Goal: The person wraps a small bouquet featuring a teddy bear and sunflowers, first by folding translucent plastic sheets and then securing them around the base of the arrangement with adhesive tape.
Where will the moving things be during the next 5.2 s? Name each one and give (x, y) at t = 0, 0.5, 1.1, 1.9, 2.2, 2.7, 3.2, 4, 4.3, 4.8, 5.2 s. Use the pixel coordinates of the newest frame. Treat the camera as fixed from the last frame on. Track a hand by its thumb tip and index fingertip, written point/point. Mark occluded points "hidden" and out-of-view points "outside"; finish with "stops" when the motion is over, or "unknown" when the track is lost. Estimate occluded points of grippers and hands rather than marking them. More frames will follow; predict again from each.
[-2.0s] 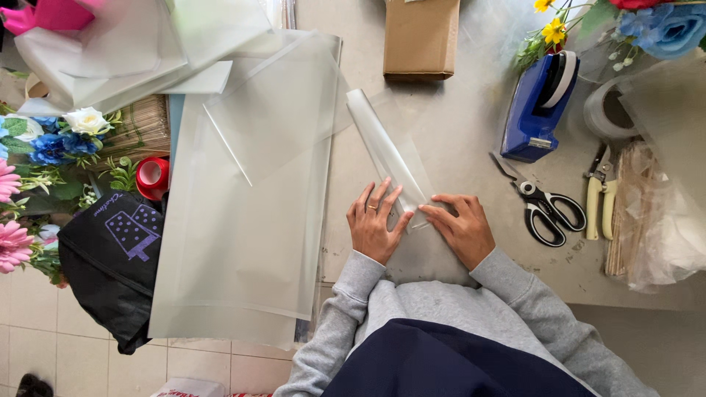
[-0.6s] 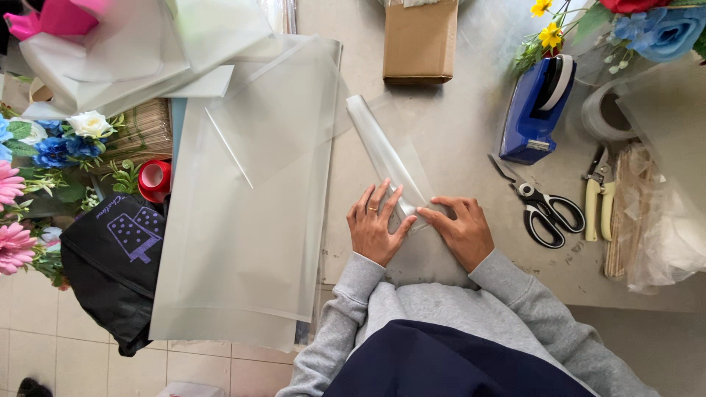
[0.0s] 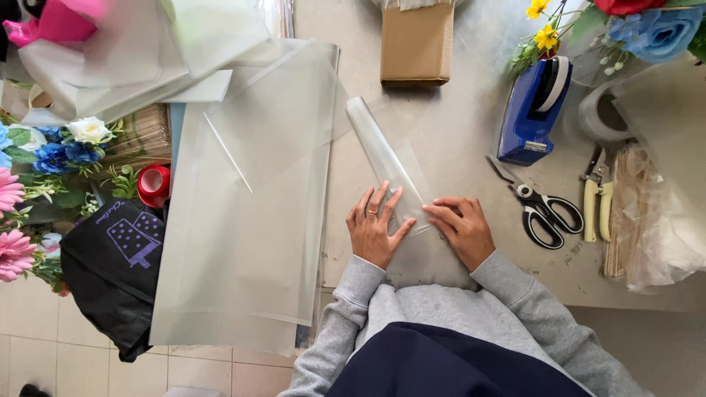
right hand: (431, 218)/(427, 206) (556, 145)/(566, 141) (537, 142)/(543, 140) (531, 159)/(538, 159) (530, 166)/(541, 162) (437, 227)/(440, 200) (419, 223)/(428, 211) (414, 224)/(420, 221) (416, 224)/(420, 220) (420, 225)/(425, 223) (425, 228)/(427, 226)

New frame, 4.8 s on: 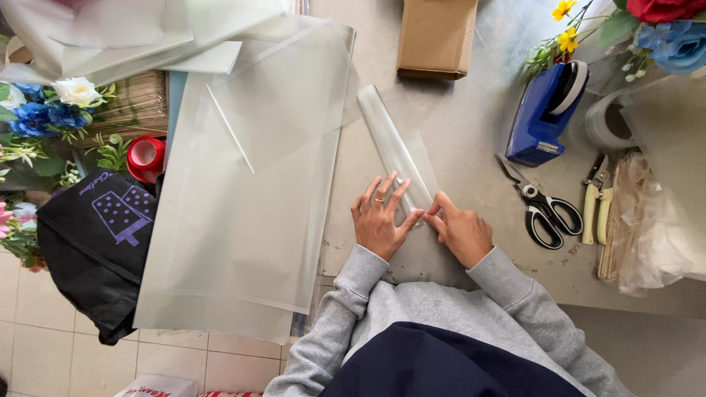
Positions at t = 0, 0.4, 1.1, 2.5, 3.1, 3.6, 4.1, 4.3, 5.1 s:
folded translucent plastic sheet: (395, 154) (397, 157) (399, 158) (404, 157) (412, 154) (420, 150) (419, 148) (401, 147) (365, 142)
left hand: (425, 211)/(408, 183) (425, 213)/(409, 183) (424, 211)/(407, 182) (426, 212)/(409, 182) (431, 216)/(402, 208) (436, 211)/(393, 175) (426, 216)/(377, 169) (422, 216)/(357, 178) (424, 217)/(341, 191)
right hand: (429, 219)/(433, 217) (435, 221)/(436, 219) (437, 213)/(442, 204) (430, 214)/(452, 197) (432, 213)/(454, 201) (432, 211)/(455, 201) (432, 212)/(453, 199) (450, 209)/(454, 206) (428, 216)/(423, 217)

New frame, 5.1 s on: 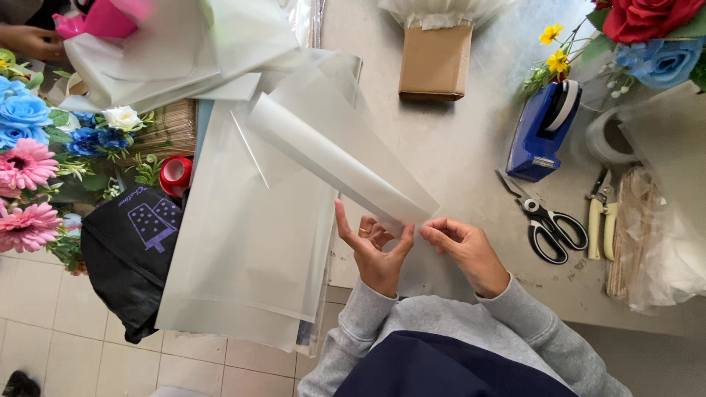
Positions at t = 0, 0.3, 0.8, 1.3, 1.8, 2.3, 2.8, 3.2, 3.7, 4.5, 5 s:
folded translucent plastic sheet: (343, 157) (355, 159) (360, 191) (290, 221) (242, 210) (291, 176) stops
translucent plastic sheet: (298, 118) (298, 118) (298, 118) (298, 118) (295, 119) (381, 150) (399, 168) (431, 151) (427, 180) (403, 191) (406, 179)
left hand: (417, 228)/(339, 204) (416, 227)/(368, 192) (340, 168)/(336, 157) (312, 222)/(297, 207) (260, 211)/(214, 219) (345, 204)/(357, 201) (370, 210)/(366, 184) (434, 232)/(457, 213) (397, 256)/(416, 224) (430, 242)/(411, 216) (417, 230)/(396, 196)
right hand: (421, 228)/(418, 230) (425, 229)/(425, 235) (422, 244)/(420, 253) (404, 227)/(403, 219) (344, 140)/(332, 134) (432, 184)/(424, 182) (451, 198)/(450, 169) (471, 163)/(478, 123) (478, 216)/(478, 204) (429, 248)/(436, 246) (432, 234)/(439, 234)

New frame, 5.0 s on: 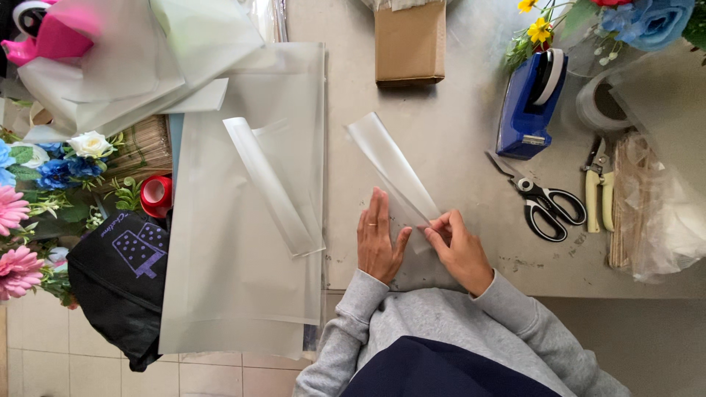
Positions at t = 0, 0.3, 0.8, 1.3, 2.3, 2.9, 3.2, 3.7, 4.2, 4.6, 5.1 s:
translucent plastic sheet: (394, 176) (400, 181) (424, 180) (438, 173) (434, 168) (434, 166) (435, 166) stops
left hand: (411, 228)/(385, 196) (427, 225)/(407, 191) (439, 223)/(418, 189) (450, 219)/(437, 180) (446, 214)/(434, 176) (446, 228)/(436, 188) stops
right hand: (427, 229)/(435, 228) (425, 236)/(432, 210) (447, 209)/(442, 191) (452, 208)/(451, 185) (444, 206)/(442, 184) (447, 204)/(444, 183) (447, 204)/(445, 184) (444, 204)/(445, 183) (437, 191)/(429, 172) stops

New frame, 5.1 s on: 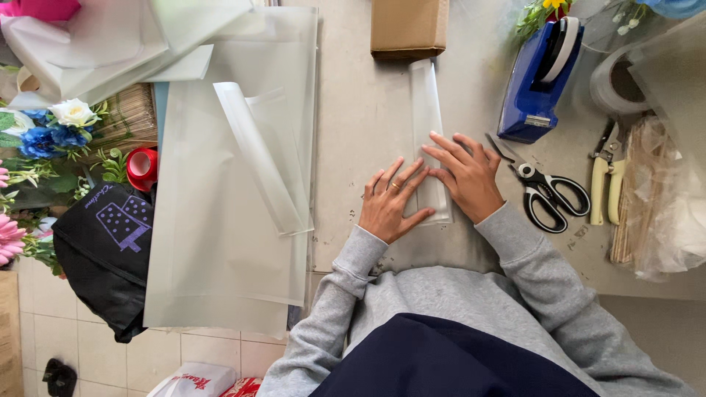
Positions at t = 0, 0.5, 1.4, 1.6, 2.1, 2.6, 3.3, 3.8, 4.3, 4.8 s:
right hand: (429, 169)/(424, 146) (444, 177)/(446, 157) (440, 197)/(438, 184) (440, 197)/(437, 183) (477, 164)/(483, 161) (537, 115)/(544, 110) (534, 129)/(539, 135) (536, 139)/(540, 138) (445, 225)/(451, 193) (431, 216)/(450, 212)

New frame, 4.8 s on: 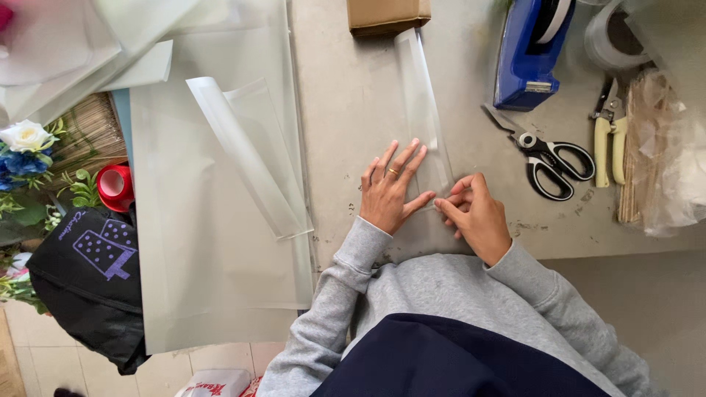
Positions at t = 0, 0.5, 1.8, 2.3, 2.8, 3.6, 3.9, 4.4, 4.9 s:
folded translucent plastic sheet: (249, 157) (249, 157) (249, 157) (249, 157) (249, 157) (249, 157) (249, 157) (249, 157) (272, 163)
translucent plastic sheet: (424, 117) (420, 116) (421, 122) (423, 122) (424, 129) (424, 131) (475, 133) (615, 112) (655, 128)
left hand: (437, 194)/(427, 152) (434, 193)/(424, 152) (435, 194)/(426, 153) (440, 206)/(395, 161) (450, 204)/(426, 167) (461, 210)/(432, 166) (483, 242)/(457, 187) (278, 196)/(230, 192) (305, 202)/(264, 204)
right hand: (436, 202)/(455, 194) (434, 200)/(448, 198) (431, 187)/(451, 175) (442, 192)/(462, 160) (461, 213)/(464, 208) (461, 227)/(462, 220) (482, 206)/(512, 142) (606, 171)/(676, 149) (456, 103)/(480, 43)

